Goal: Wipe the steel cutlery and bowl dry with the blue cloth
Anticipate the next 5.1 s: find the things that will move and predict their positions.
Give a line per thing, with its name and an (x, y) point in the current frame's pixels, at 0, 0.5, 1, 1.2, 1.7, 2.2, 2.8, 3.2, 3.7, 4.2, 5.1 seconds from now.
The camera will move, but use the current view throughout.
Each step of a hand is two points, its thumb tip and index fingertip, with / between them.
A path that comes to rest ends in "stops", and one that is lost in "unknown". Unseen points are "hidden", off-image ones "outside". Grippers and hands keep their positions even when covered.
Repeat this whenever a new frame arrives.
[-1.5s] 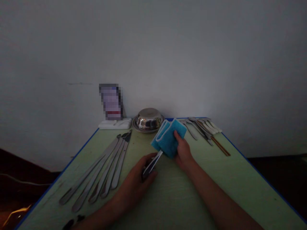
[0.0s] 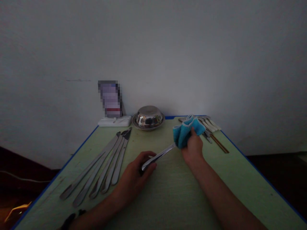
blue cloth: (187, 131) (180, 133) (183, 132) (170, 147) (171, 167) (193, 159) (177, 173) (192, 161) (194, 154) (188, 145) (195, 155)
steel table knife: (167, 151) (165, 151) (183, 126) (163, 125) (154, 153) (162, 146) (158, 157) (161, 148) (171, 136) (181, 127) (161, 137)
left hand: (155, 164)/(156, 156) (155, 167)/(158, 151) (150, 161)/(154, 156) (142, 157)/(147, 150) (138, 153)/(145, 151) (129, 145)/(136, 144) (147, 157)/(153, 156) (132, 146)/(139, 145) (144, 150)/(148, 145) (150, 157)/(153, 150) (128, 126)/(124, 124)
right hand: (191, 127)/(189, 124) (184, 129)/(180, 128) (182, 124)/(178, 133) (167, 137)/(168, 146) (161, 162)/(164, 160) (184, 153)/(189, 156) (165, 167)/(174, 169) (182, 155)/(190, 159) (183, 145)/(189, 152) (185, 134)/(190, 140) (187, 146)/(189, 150)

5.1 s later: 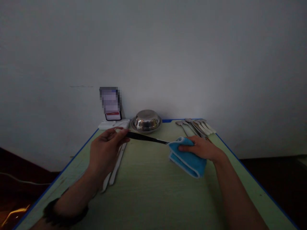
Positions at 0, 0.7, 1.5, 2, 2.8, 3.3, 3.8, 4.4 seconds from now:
blue cloth: (187, 157) (208, 130) (204, 133) (206, 133) (208, 132) (207, 133) (186, 134) (150, 144)
steel table knife: (156, 140) (182, 141) (179, 142) (182, 139) (185, 138) (187, 138) (184, 138) (179, 137)
left hand: (125, 131)/(122, 129) (178, 111)/(177, 112) (178, 128)/(175, 123) (183, 133)/(179, 124) (186, 133)/(180, 121) (188, 132)/(183, 122) (157, 145)/(161, 144) (120, 154)/(118, 147)
right hand: (180, 149)/(183, 152) (211, 122)/(209, 131) (205, 124)/(206, 133) (208, 124)/(207, 133) (210, 123)/(209, 132) (208, 124)/(208, 132) (194, 125)/(187, 126) (155, 132)/(151, 135)

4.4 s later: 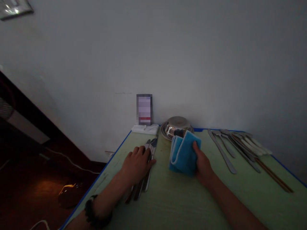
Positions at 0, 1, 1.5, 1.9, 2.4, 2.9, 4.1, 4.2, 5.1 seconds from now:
blue cloth: (184, 153) (185, 157) (185, 157) (185, 158) (184, 158) (184, 158) (202, 145) (203, 145) (198, 146)
steel table knife: hidden hidden hidden (137, 162) (132, 167) (128, 171) (143, 153) (143, 152) (145, 148)
left hand: (153, 159)/(150, 151) (146, 150)/(141, 154) (146, 163)/(137, 151) (141, 160)/(139, 155) (139, 162)/(132, 162) (136, 163)/(134, 164) (142, 157)/(138, 162) (141, 156)/(137, 161) (141, 154)/(139, 158)
right hand: (192, 141)/(184, 144) (191, 144)/(184, 148) (191, 144)/(183, 148) (191, 144)/(183, 148) (190, 145)/(183, 148) (190, 145)/(183, 148) (219, 142)/(206, 136) (220, 142)/(207, 135) (216, 140)/(201, 135)

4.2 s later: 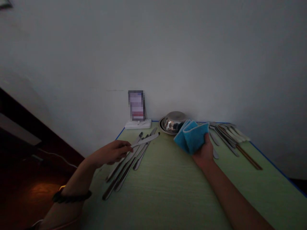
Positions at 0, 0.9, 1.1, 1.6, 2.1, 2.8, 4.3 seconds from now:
blue cloth: (191, 136) (186, 137) (187, 138) (193, 135) (191, 139) (189, 139) (217, 135)
steel table knife: (136, 145) (137, 141) (154, 133) (179, 134) (184, 147) (184, 156) (198, 155)
left hand: (134, 148)/(131, 154) (133, 146)/(132, 150) (151, 139)/(155, 139) (179, 147)/(182, 150) (181, 152)/(183, 150) (187, 158)/(186, 165) (189, 169)/(193, 163)
right hand: (205, 133)/(195, 128) (201, 131)/(188, 128) (203, 133)/(190, 128) (210, 127)/(195, 126) (208, 128)/(193, 128) (196, 131)/(191, 131) (223, 128)/(217, 129)

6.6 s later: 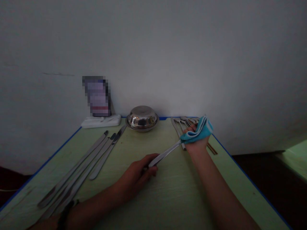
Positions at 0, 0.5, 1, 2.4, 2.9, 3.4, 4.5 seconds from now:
blue cloth: (198, 130) (176, 136) hidden (181, 133) (186, 129) (180, 128) (173, 131)
steel table knife: (172, 149) (161, 155) (168, 154) (167, 153) (171, 154) (167, 148) (173, 114)
left hand: (156, 168)/(161, 157) (155, 165)/(159, 172) (159, 170)/(155, 181) (158, 165)/(152, 182) (159, 178)/(163, 184) (157, 167)/(155, 182) (148, 152)/(145, 164)
right hand: (204, 122)/(198, 126) (183, 127)/(175, 136) unknown

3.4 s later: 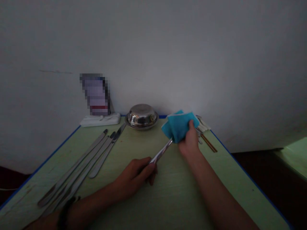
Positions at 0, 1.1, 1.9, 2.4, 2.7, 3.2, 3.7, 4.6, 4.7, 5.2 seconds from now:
blue cloth: (179, 126) (173, 129) (175, 147) (171, 127) (159, 136) (185, 136) (157, 133) (161, 136) (164, 135) (163, 138)
steel table knife: (167, 146) (173, 112) (138, 120) (138, 98) (140, 104) (153, 102) (139, 98) (147, 104) (148, 104) (149, 105)
left hand: (157, 165)/(155, 179) (148, 150)/(145, 162) (121, 104)/(120, 105) (101, 77)/(96, 77) (126, 94)/(129, 94) (102, 68)/(99, 69) (104, 66)/(102, 66) (136, 96)/(133, 99) (136, 98)/(135, 101) (137, 101)/(137, 106)
right hand: (191, 120)/(184, 119) (173, 120)/(170, 127) (168, 136)/(171, 142) (156, 116)/(163, 121) (140, 119)/(149, 127) (174, 123)/(170, 124) (155, 112)/(154, 108) (155, 112)/(157, 119) (156, 113)/(158, 119) (155, 117)/(154, 120)

